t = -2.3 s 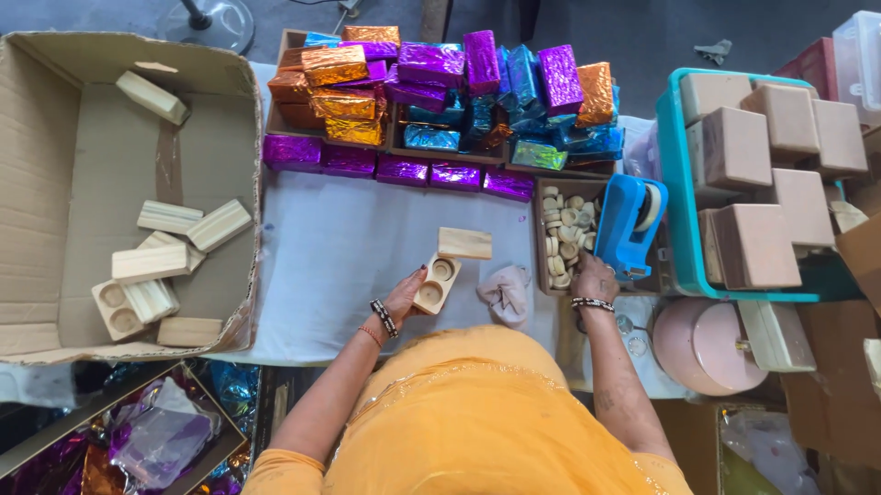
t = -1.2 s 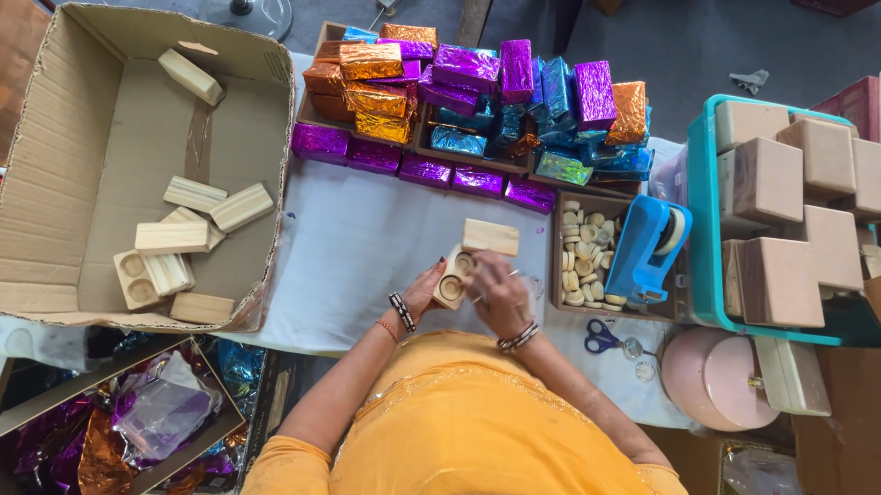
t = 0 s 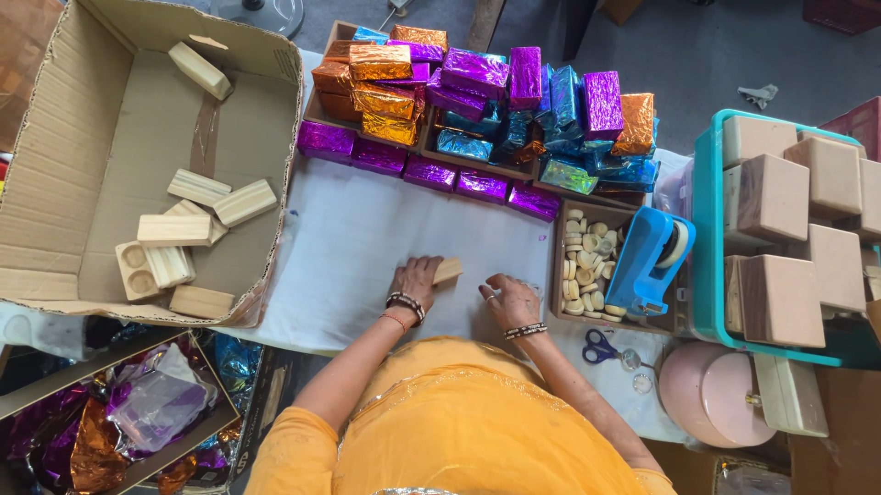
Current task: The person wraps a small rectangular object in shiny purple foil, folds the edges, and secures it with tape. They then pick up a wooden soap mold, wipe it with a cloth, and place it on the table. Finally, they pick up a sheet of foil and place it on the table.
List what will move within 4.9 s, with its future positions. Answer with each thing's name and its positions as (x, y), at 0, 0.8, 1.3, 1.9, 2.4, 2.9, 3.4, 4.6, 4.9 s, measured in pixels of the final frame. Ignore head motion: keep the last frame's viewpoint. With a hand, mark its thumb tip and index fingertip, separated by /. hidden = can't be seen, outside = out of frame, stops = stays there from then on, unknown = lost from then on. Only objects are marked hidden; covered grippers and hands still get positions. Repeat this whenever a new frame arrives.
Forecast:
wooden mold base with two round holes: (443, 275) (435, 260) (435, 266) (420, 257) stops
plain wooden mold lid: (445, 268) (434, 252) (434, 257) (422, 249) stops
pale pink cloth: (493, 313) (503, 324) (503, 332) (491, 326) (489, 313) (514, 291) (511, 292) (494, 320) (494, 320)
left hand: (433, 281)/(441, 255) (428, 266)/(419, 239) (425, 279)/(406, 244) (326, 331)/(326, 324) (131, 398)/(121, 395) (140, 378)/(133, 374) (150, 372)/(148, 375) (112, 384)/(85, 402) (116, 389)/(98, 389)
right hand: (482, 289)/(490, 284) (492, 303)/(497, 297) (501, 301)/(503, 292) (494, 280)/(507, 276) (488, 274)/(502, 268) (480, 280)/(490, 269) (472, 280)/(483, 270) (417, 264)/(424, 260) (332, 292)/(330, 286)

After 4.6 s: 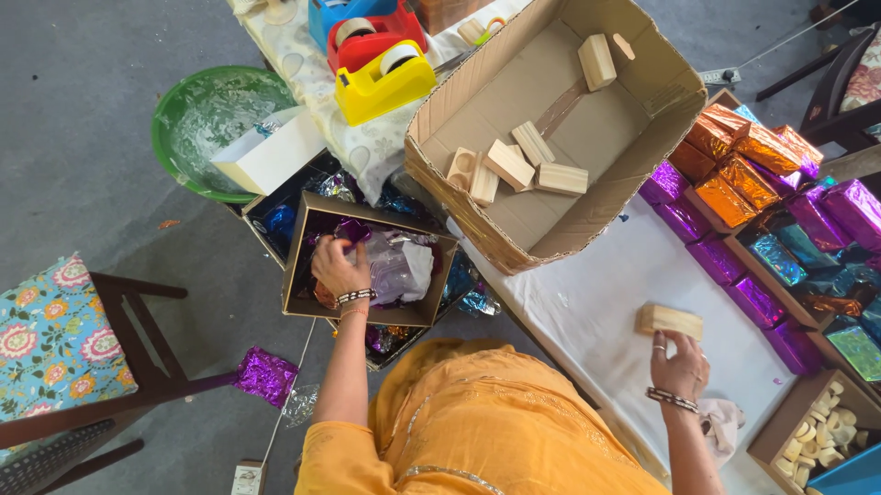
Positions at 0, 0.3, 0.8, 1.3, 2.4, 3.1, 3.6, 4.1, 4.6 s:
wooden mold base with two round holes: (666, 326) (666, 326) (666, 326) (666, 326) (660, 346) (729, 399) (739, 411) stops
plain wooden mold lid: (670, 319) (670, 319) (670, 319) (670, 319) (666, 341) (732, 395) (749, 409) stops
purple foil sheet with silver back: hidden hidden (417, 279) (487, 309) (560, 321) (576, 321) (610, 322) (626, 332) (637, 327)
left hand: (364, 242)/(342, 241) (362, 247)/(353, 238) (418, 291)/(413, 283) (468, 333)/(474, 322) (542, 361)/(556, 332) (563, 358)/(576, 340) (594, 352)/(597, 345) (622, 300)/(622, 275) (588, 301)/(623, 270)
right hand: (659, 334)/(664, 334) (600, 309)/(601, 303) (464, 302)/(462, 284) (512, 302)/(507, 302) (625, 344)/(631, 328) (721, 404)/(741, 400) (617, 395)/(633, 358) (646, 351)/(638, 343) (655, 358)/(693, 346)

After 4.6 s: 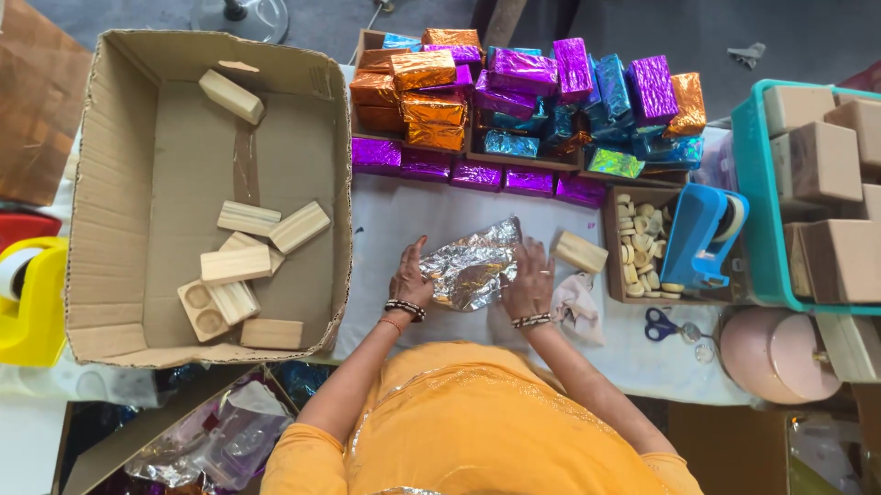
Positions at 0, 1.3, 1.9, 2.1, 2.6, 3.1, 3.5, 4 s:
wooden mold base with two round holes: (578, 256) (578, 256) (578, 256) (578, 256) (578, 256) (561, 250) (469, 277) (457, 283)
plain wooden mold lid: (582, 250) (582, 250) (582, 250) (582, 250) (582, 250) (564, 245) (470, 270) (458, 276)
purple foil sheet with silver back: (471, 267) (472, 263) (471, 257) (474, 257) (480, 264) (475, 254) (471, 240) (470, 240)
left hand: (424, 279)/(424, 235) (437, 276)/(427, 249) (460, 306)/(461, 267) (459, 306)/(461, 267) (452, 298)/(455, 269) (459, 292)/(458, 265) (456, 296)/(443, 242) (450, 301)/(440, 253)
right hand: (502, 275)/(516, 245) (469, 302)/(473, 268) (500, 279)/(507, 251) (480, 285)/(483, 260) (550, 258)/(549, 231) (559, 264)/(574, 234) (476, 289)/(478, 255) (471, 299)/(464, 261)

